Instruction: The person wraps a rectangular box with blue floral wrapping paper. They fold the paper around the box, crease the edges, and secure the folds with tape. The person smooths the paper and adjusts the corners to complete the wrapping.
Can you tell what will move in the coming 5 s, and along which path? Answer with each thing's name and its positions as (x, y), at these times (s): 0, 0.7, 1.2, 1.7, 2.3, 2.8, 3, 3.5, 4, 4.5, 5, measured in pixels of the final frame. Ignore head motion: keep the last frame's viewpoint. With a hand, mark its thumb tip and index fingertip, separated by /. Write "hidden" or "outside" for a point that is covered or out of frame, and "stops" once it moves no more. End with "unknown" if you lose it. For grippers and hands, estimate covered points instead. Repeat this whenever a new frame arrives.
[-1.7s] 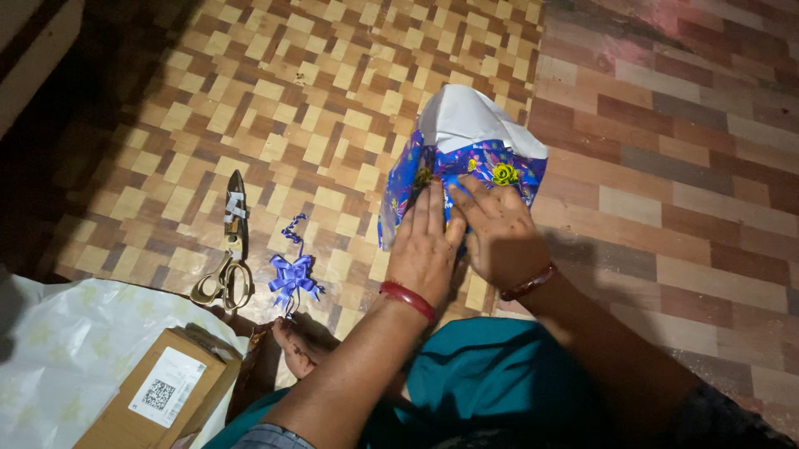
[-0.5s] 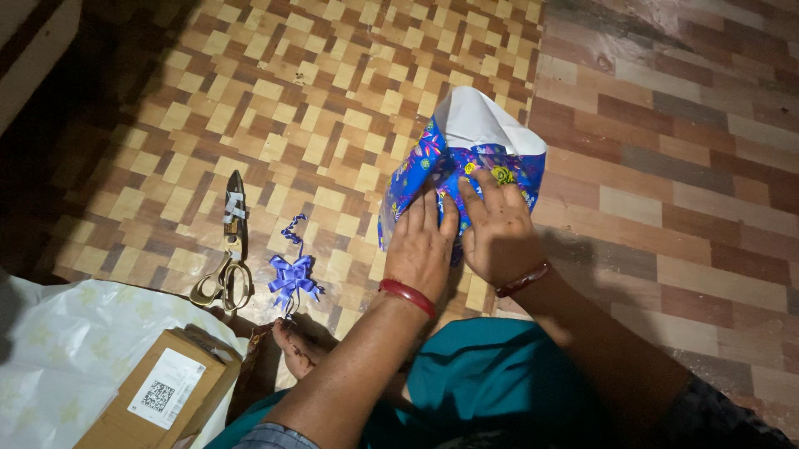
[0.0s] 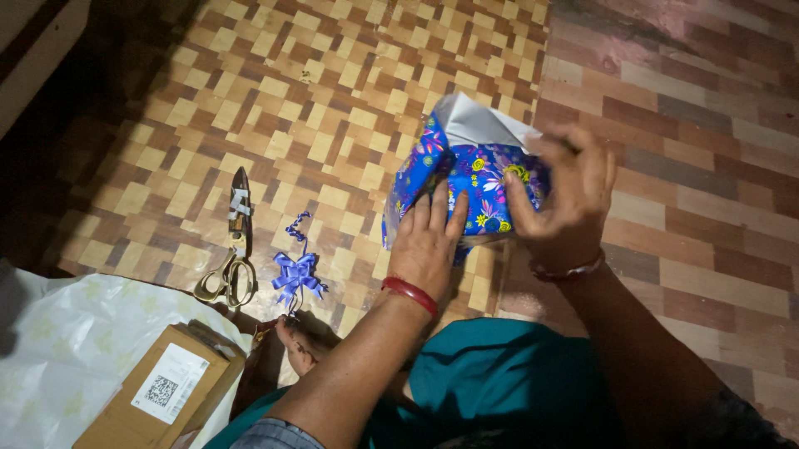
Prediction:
left hand: (449, 238)/(460, 187) (446, 236)/(458, 187) (448, 204)/(403, 150) (432, 203)/(407, 168) (427, 206)/(422, 187) (428, 210)/(431, 172) (424, 209)/(430, 188) (436, 214)/(452, 178) (464, 233)/(456, 196) (451, 244)/(462, 196) (454, 244)/(466, 199)
right hand: (517, 170)/(536, 137) (498, 196)/(521, 154) (501, 190)/(515, 160) (499, 188)/(541, 165) (485, 205)/(503, 185) (492, 199)/(495, 191) (522, 178)/(521, 179) (522, 181)/(527, 178) (472, 224)/(470, 193) (514, 174)/(509, 162) (465, 179)/(464, 148)

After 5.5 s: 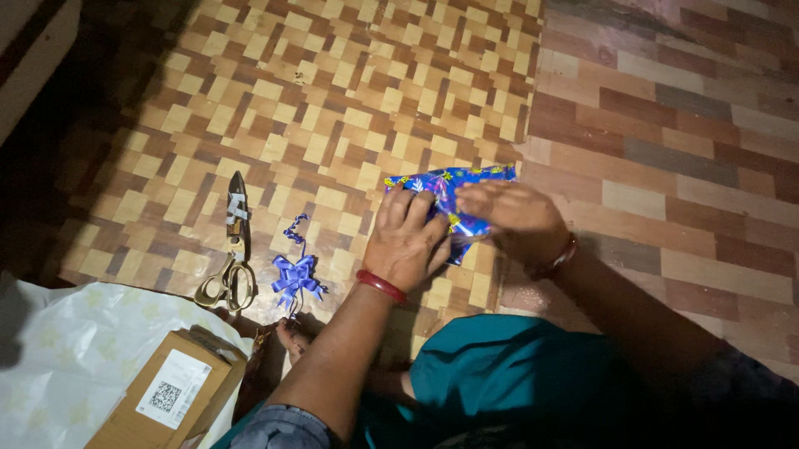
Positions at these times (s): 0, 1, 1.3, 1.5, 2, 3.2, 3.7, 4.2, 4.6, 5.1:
box in blue floral wrapping paper: (451, 205) (456, 207) (455, 206) (456, 203) (448, 208) (440, 201) (446, 189) (451, 184) (448, 182) (445, 179)
left hand: (448, 240)/(443, 219) (440, 242)/(450, 199) (439, 237)/(447, 202) (441, 234)/(449, 201) (400, 204)/(388, 175) (408, 216)/(371, 171) (403, 211)/(376, 174) (391, 201)/(380, 175) (388, 199)/(382, 175) (443, 241)/(444, 206)
right hand: (468, 213)/(459, 199) (473, 246)/(460, 239) (528, 198)/(522, 200) (580, 154)/(553, 151) (480, 205)/(474, 178) (465, 218)/(489, 187) (517, 177)/(519, 172) (449, 243)/(440, 230) (439, 240)/(429, 214) (464, 223)/(456, 214)

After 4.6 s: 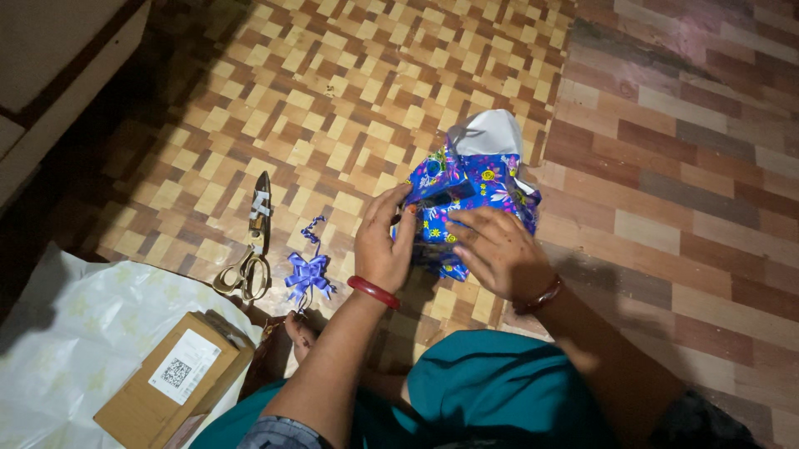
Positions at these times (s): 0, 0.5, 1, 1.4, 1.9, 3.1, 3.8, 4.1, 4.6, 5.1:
left hand: (410, 207)/(407, 183) (461, 254)/(465, 218) stops
right hand: (457, 251)/(450, 225) (484, 238)/(476, 228) (550, 187)/(554, 185) (616, 169)/(608, 166) (578, 196)/(561, 182) (610, 171)/(596, 177) (565, 190)/(578, 188) (599, 167)/(604, 173) (487, 252)/(472, 232) (485, 245)/(475, 230)

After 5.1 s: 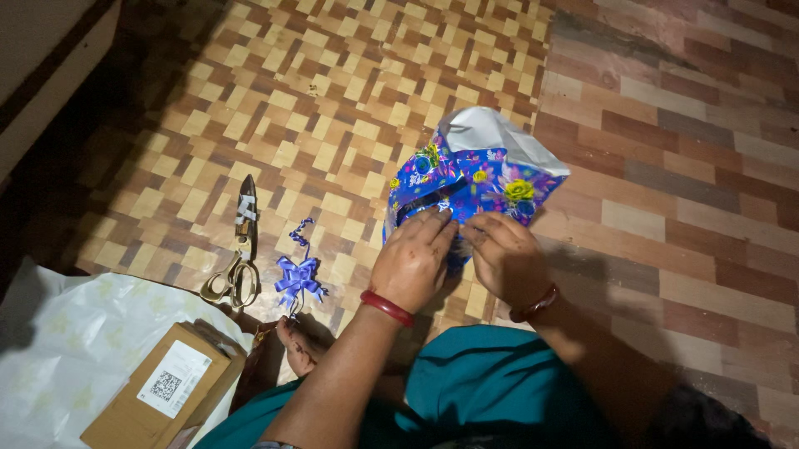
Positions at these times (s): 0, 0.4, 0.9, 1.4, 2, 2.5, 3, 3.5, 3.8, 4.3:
left hand: (444, 253)/(454, 222) (413, 215)/(402, 186) (423, 225)/(386, 193) (426, 226)/(385, 192) (425, 227)/(386, 192) (396, 206)/(390, 195) (390, 204)/(389, 196) (396, 210)/(387, 193) (408, 218)/(383, 186) (409, 220)/(387, 187)
right hand: (474, 242)/(464, 227) (481, 238)/(463, 216) (475, 240)/(461, 217) (459, 219)/(460, 196) (451, 230)/(445, 203) (445, 239)/(423, 211) (437, 243)/(410, 220) (434, 242)/(408, 210) (434, 234)/(415, 208) (431, 225)/(427, 197)

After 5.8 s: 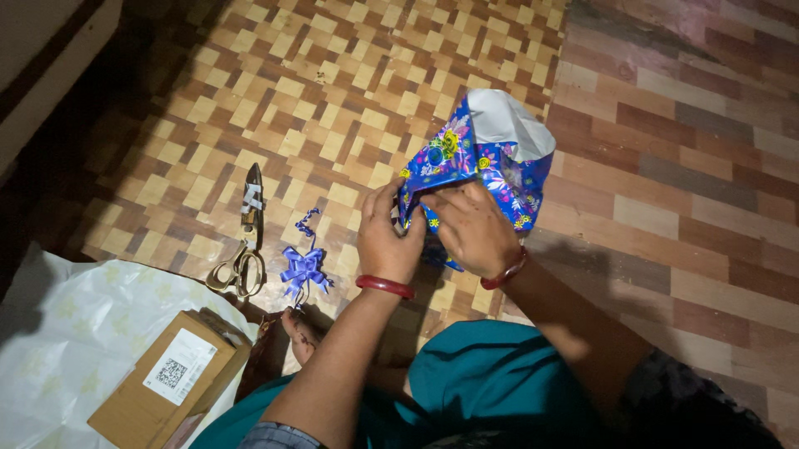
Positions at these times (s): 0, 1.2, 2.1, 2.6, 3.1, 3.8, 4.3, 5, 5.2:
left hand: (417, 208)/(400, 181) (420, 209)/(401, 180) (420, 216)/(398, 167) (445, 235)/(457, 214) (491, 225)/(505, 193) (493, 237)/(509, 194) stops
right hand: (441, 224)/(426, 198) (465, 289)/(442, 232) (540, 192)/(573, 166) (506, 219)/(526, 179) (516, 224)/(531, 187) (523, 194)/(542, 192) (535, 187)/(545, 185) (535, 186)/(544, 186) (528, 182)/(540, 188)

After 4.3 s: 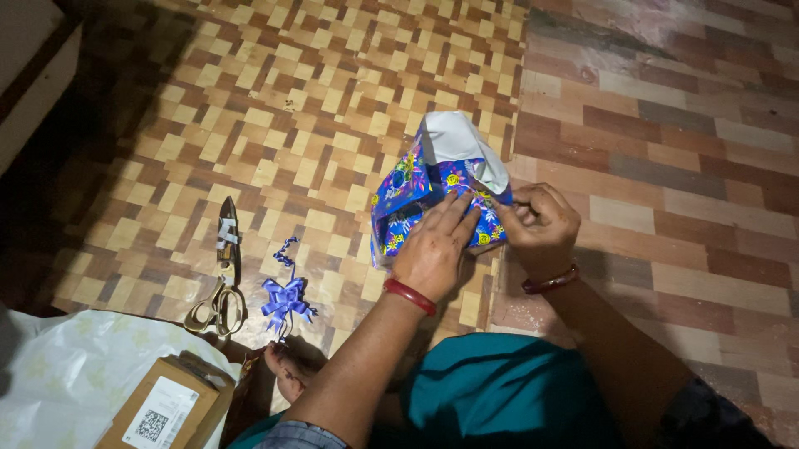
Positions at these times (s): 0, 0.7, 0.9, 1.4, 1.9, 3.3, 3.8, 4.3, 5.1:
right hand: (500, 200)/(509, 197) (500, 199)/(508, 198) (493, 196)/(504, 201) (511, 194)/(515, 189) (509, 191)/(526, 182) (526, 195)/(516, 172) (518, 194)/(491, 164) (472, 221)/(482, 169) (491, 207)/(494, 200)

